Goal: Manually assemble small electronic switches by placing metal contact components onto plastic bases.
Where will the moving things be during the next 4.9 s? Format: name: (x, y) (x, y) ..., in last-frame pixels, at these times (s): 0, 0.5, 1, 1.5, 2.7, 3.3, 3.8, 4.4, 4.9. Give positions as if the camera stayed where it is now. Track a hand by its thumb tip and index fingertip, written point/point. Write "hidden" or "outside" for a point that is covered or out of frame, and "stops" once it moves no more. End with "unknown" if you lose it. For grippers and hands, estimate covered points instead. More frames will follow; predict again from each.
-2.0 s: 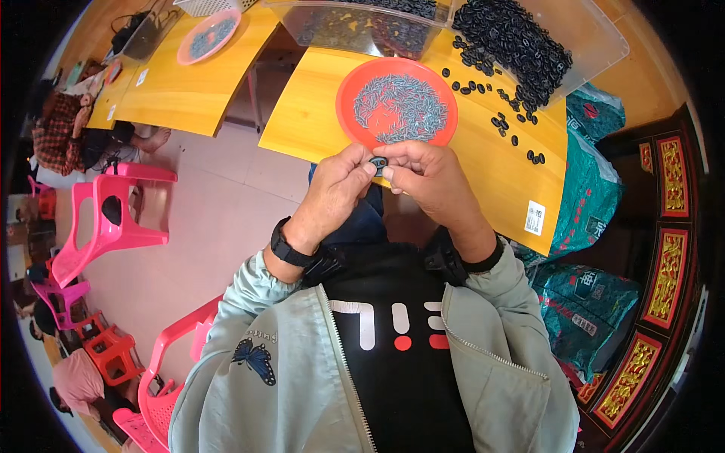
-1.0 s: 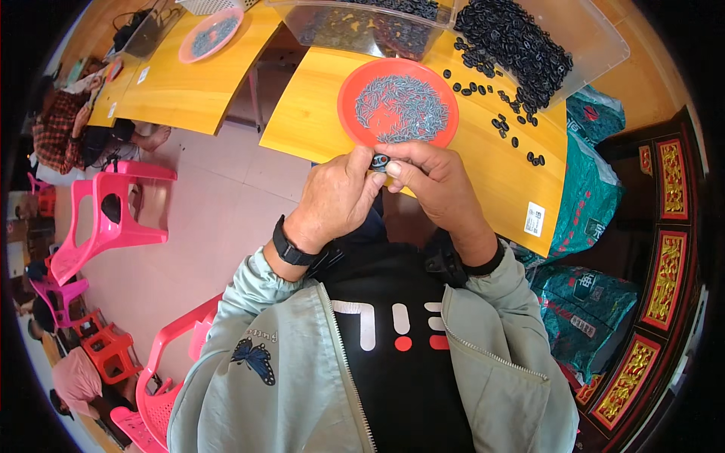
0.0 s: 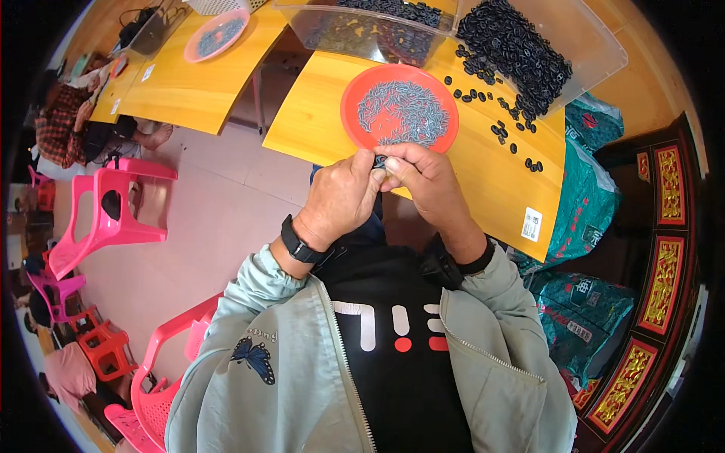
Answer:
left hand: (379, 173)/(369, 162) (380, 174)/(372, 161) (380, 171)/(371, 163) (381, 167)/(376, 157) (376, 173)/(367, 171) (373, 176)/(366, 172) (366, 174)/(358, 172) (366, 174)/(358, 172) (369, 166)/(384, 177)
right hand: (391, 162)/(379, 151) (393, 167)/(378, 154) (390, 164)/(380, 154) (397, 162)/(384, 145) outside (457, 94)/(463, 91) (525, 105)/(524, 100) (497, 122)/(494, 114) (491, 102)/(493, 96)

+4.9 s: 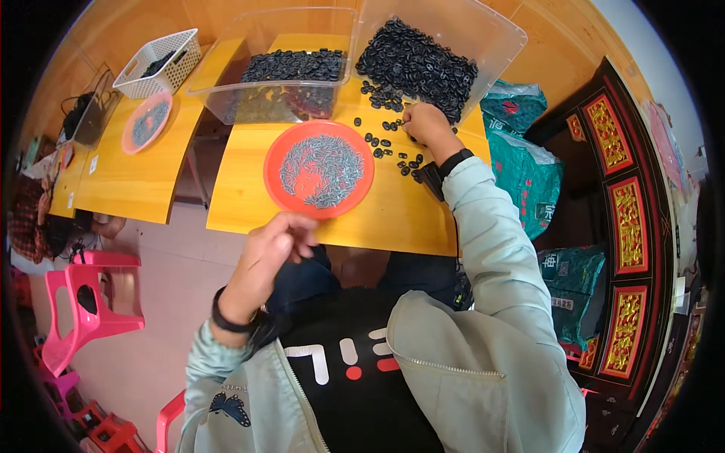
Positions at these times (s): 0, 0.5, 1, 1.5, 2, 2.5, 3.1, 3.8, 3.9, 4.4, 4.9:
small black plastic insert: hidden hidden (364, 167) (341, 211) (314, 195) (308, 210) (311, 221) (311, 226) (311, 222) (313, 234) (292, 226)
left hand: (289, 235)/(310, 238) outside/(443, 410) (326, 197)/(337, 192) (335, 213)/(336, 218) (304, 197)/(308, 202) (298, 208)/(305, 213) (303, 221)/(312, 227) (304, 221)/(312, 228) (305, 218)/(309, 224) (315, 239)/(312, 246) (290, 228)/(295, 232)
right hand: (408, 127)/(409, 120) (411, 112)/(414, 113) (371, 168)/(360, 154) (354, 212)/(345, 206) outside (349, 221)/(344, 206) (323, 228)/(317, 221) (322, 225)/(317, 217) (321, 228)/(317, 222) (322, 234)/(322, 232) (329, 169)/(323, 164)

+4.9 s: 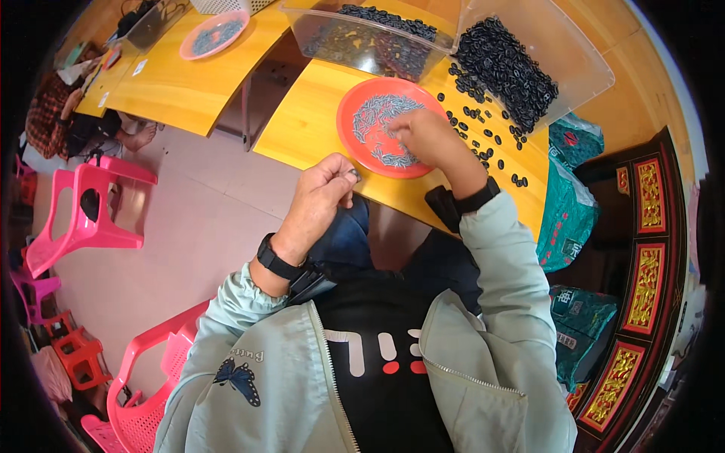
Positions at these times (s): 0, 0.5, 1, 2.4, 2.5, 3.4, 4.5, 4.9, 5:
tiny metal spring: hidden hidden hidden (386, 160) (380, 162) (366, 172) (356, 166) stops
right hand: (401, 132)/(395, 126) (409, 142)/(407, 141) (401, 142)/(405, 144) (399, 158)/(394, 153) (391, 161)/(386, 159) (376, 172)/(374, 173) (474, 148)/(473, 146) (475, 156)/(478, 156) (477, 155)/(478, 154)

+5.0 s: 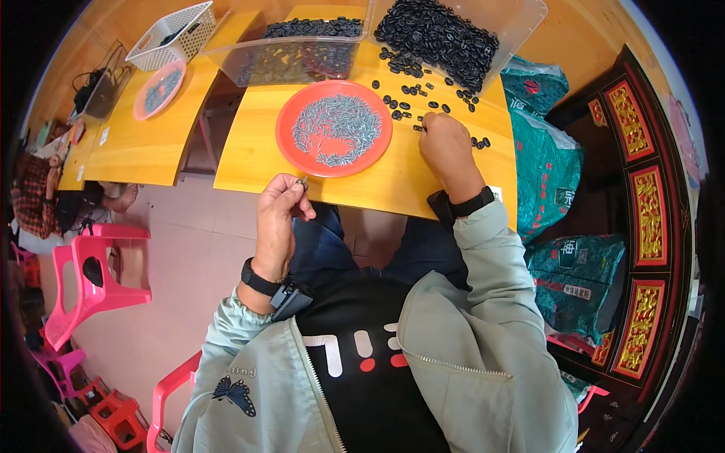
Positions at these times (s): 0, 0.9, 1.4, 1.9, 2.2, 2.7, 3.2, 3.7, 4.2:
small black plastic insert: (302, 183) (301, 185) (305, 188) (308, 190) (312, 190) (317, 190) (317, 189) (317, 190) hidden
black oval plastic housing: hidden hidden (400, 144) (367, 163) (341, 172) (325, 183) (320, 184) stops
left hand: (296, 183)/(302, 189) (295, 185)/(300, 191) (298, 186)/(302, 192) (302, 188)/(306, 195) (307, 190)/(312, 196) stops
right hand: (428, 130)/(430, 129) (433, 127)/(428, 124) (408, 143)/(398, 133) (376, 163)/(362, 152) (350, 173)/(335, 164) (332, 186)/(321, 174) (328, 185)/(317, 178) (330, 185)/(318, 177) (326, 195)/(316, 179)

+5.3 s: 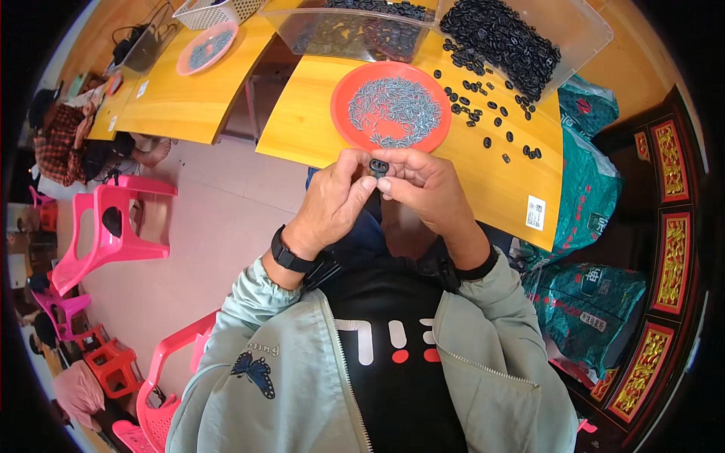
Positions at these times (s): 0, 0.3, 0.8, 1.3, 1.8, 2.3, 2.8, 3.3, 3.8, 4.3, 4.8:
black oval plastic housing: (378, 165) (376, 170) (376, 175) (380, 181) (382, 178) (385, 171) (383, 178) (383, 179) (381, 178) (386, 173) (386, 171)
left hand: (372, 179)/(367, 164) (370, 182)/(365, 166) (371, 185)/(366, 171) (378, 189)/(373, 179) (377, 187)/(373, 175) (374, 181)/(377, 180) (376, 184)/(374, 187) (372, 178)/(371, 182) (377, 182)/(376, 186) (366, 172)/(366, 176) (363, 174)/(367, 176)
right hand: (383, 185)/(375, 155) (382, 189)/(372, 159) (385, 192)/(372, 166) (388, 194)/(377, 172) (389, 194)/(377, 167) (390, 188)/(383, 164) (393, 180)/(385, 164) (394, 178)/(384, 171) (387, 179)/(383, 177) (386, 186)/(380, 168) (388, 185)/(382, 165)

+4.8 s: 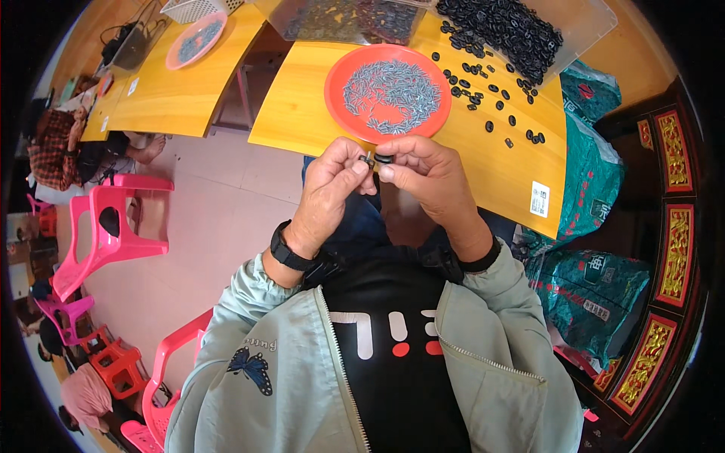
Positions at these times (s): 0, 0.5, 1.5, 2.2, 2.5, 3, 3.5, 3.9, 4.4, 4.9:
small black plastic insert: (365, 161) (371, 166) (367, 165) (375, 170) (374, 168) (374, 167) (375, 168) (376, 169) (373, 173) hidden
black oval plastic housing: (384, 159) (383, 164) (385, 155) (386, 156) (383, 157) (375, 158) (377, 158) (380, 161) (375, 166) (371, 170)
left hand: (361, 162)/(364, 164) (367, 169)/(370, 172) (363, 166)/(364, 173) (370, 173)/(370, 178) (371, 170)/(370, 177) (368, 165)/(365, 176) (371, 165)/(370, 173) (378, 174)/(371, 155) (375, 178)/(367, 160) (373, 179)/(366, 166)

